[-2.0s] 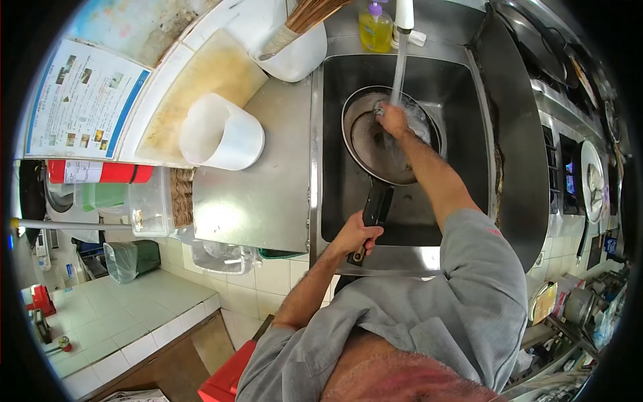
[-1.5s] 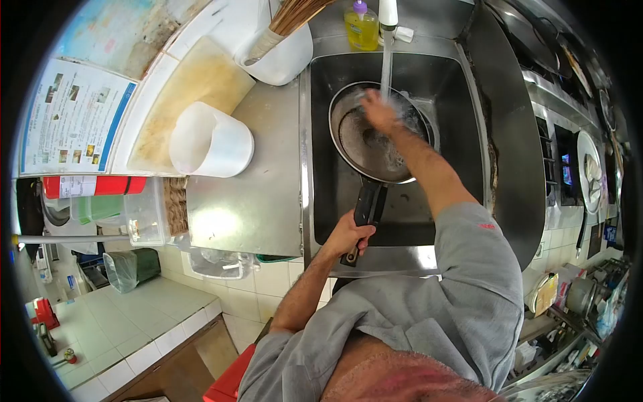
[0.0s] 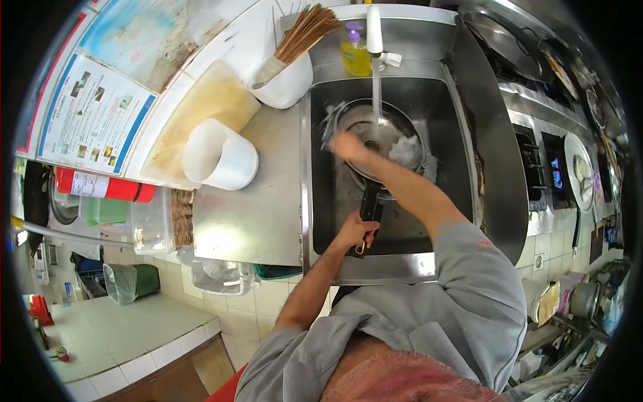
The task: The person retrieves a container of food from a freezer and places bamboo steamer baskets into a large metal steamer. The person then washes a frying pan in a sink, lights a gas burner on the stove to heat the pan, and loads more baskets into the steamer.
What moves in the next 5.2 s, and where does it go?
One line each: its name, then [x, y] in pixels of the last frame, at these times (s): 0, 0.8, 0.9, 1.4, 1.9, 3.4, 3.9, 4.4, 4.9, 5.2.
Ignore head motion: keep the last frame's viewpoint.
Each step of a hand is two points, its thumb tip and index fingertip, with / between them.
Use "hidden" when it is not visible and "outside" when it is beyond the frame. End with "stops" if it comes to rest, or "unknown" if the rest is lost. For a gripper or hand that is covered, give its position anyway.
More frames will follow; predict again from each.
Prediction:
black-handled frying pan: [377, 143] [343, 134] [337, 133] [386, 141] [389, 146] hidden hidden hidden [447, 167] [447, 167]
black gas lighter: hidden hidden hidden hidden hidden hidden hidden [590, 330] [542, 230] [531, 206]
left hand: [377, 223]/[372, 221] [346, 220]/[335, 209] [345, 221]/[331, 211] [383, 217]/[378, 217] [394, 217]/[388, 221] [528, 287]/[525, 283] [521, 300]/[518, 296] [504, 263]/[494, 255] [478, 220]/[471, 216] [476, 225]/[475, 224]
right hand: [336, 139]/[343, 138] [400, 94]/[394, 89] [411, 103]/[405, 97] [441, 202]/[437, 197] [463, 299]/[464, 294] unknown

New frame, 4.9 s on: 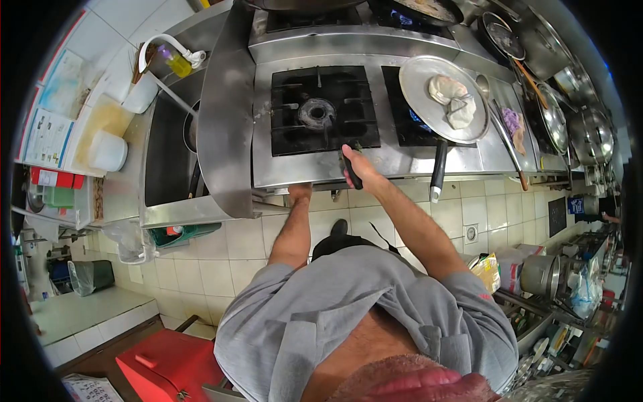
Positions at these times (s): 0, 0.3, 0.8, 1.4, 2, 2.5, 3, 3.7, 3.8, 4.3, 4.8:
black-handled frying pan: [192, 129] [192, 129] [192, 129] hidden hidden hidden [187, 140] [199, 123] [198, 122] [183, 114] [156, 116]
black gas lighter: [351, 166] [337, 142] [332, 122] [563, 313] hidden hidden hidden hidden hidden hidden hidden
left hand: [309, 175]/[302, 173] [304, 180]/[307, 179] [307, 211]/[303, 209] [335, 235]/[333, 229] [371, 283]/[371, 274] [342, 268]/[339, 266] [188, 165]/[182, 163] [205, 169]/[202, 171] [205, 170]/[202, 171] [193, 164]/[190, 163] [172, 168]/[169, 168]
right hand: [344, 144]/[342, 156] [328, 126]/[331, 139] [327, 124]/[336, 128] [549, 331]/[566, 321] unknown

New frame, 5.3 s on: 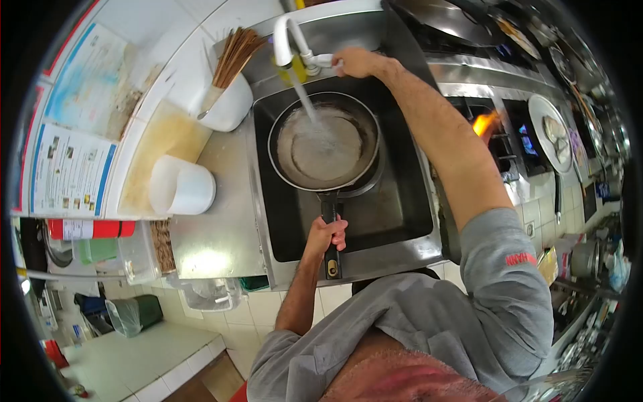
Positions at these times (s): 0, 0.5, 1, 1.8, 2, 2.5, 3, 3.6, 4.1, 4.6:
black-handled frying pan: [323, 142] [359, 130] [488, 226] hidden hidden hidden hidden hidden hidden hidden
left hand: [346, 220]/[338, 221] [358, 200]/[346, 212] [467, 264]/[460, 283] unknown
right hand: [337, 73]/[334, 62] [569, 177]/[570, 157] [588, 288]/[588, 282] [613, 227]/[614, 224] [622, 225]/[623, 223] unknown

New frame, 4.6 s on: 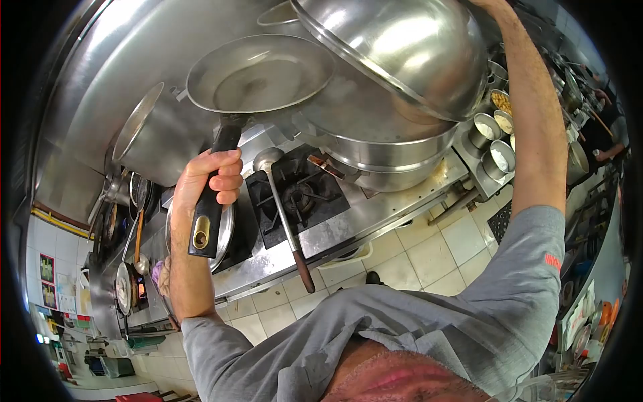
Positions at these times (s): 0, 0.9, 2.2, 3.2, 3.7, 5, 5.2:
black-handled frying pan: [259, 75] [291, 73] [172, 130] [109, 350] [104, 373] [106, 302] [112, 299]
domed metal steamer lid: [394, 48] [399, 50] [370, 73] hidden hidden hidden hidden
left hand: [233, 147]/[220, 157] [269, 152]/[258, 157] [192, 223]/[192, 216] [138, 371]/[137, 369] [126, 386]/[128, 387] [111, 316]/[113, 316] [119, 318]/[120, 318]
right hand: outside outside outside [46, 239]/[44, 227] [77, 325]/[76, 323] [103, 328]/[104, 326] [106, 334]/[107, 333]

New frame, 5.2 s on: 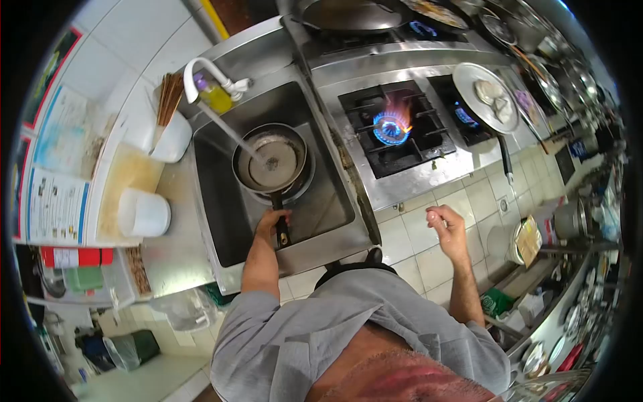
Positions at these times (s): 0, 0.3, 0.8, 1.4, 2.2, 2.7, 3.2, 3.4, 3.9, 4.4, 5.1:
left hand: [290, 209]/[286, 211] [286, 213]/[283, 214] [283, 212]/[277, 209] [278, 202]/[265, 199] [251, 238]/[243, 231] [200, 291]/[202, 292] outside outside outside outside unknown
right hand: [428, 214]/[428, 211] [389, 238]/[394, 223] [376, 246]/[389, 218] [373, 243]/[379, 219] [306, 239]/[304, 228] [209, 249]/[211, 249] [249, 396]/[249, 388] outside outside outside outside

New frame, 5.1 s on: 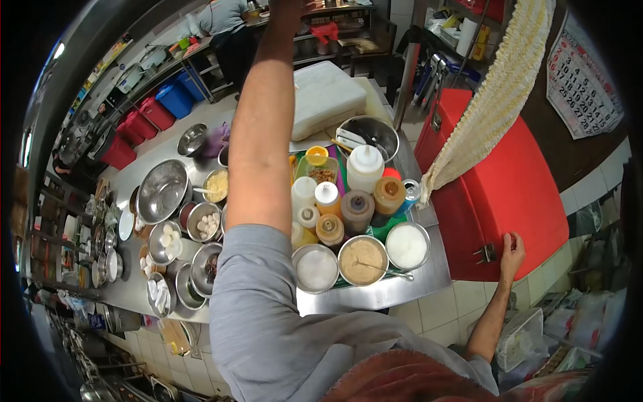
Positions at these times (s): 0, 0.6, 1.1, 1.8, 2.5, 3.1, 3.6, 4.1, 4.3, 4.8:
left hand: outside outside outside outside outside [203, 4]/[206, 2] [230, 29]/[235, 30] [221, 357]/[216, 346] [272, 393]/[270, 387] outside
right hand: [508, 232]/[510, 231] [511, 231]/[512, 231] [511, 230]/[513, 230] [511, 230]/[513, 231] [511, 230]/[512, 230] [511, 230]/[512, 231] [507, 230]/[510, 230] [509, 221]/[509, 214] [469, 254]/[464, 242] outside

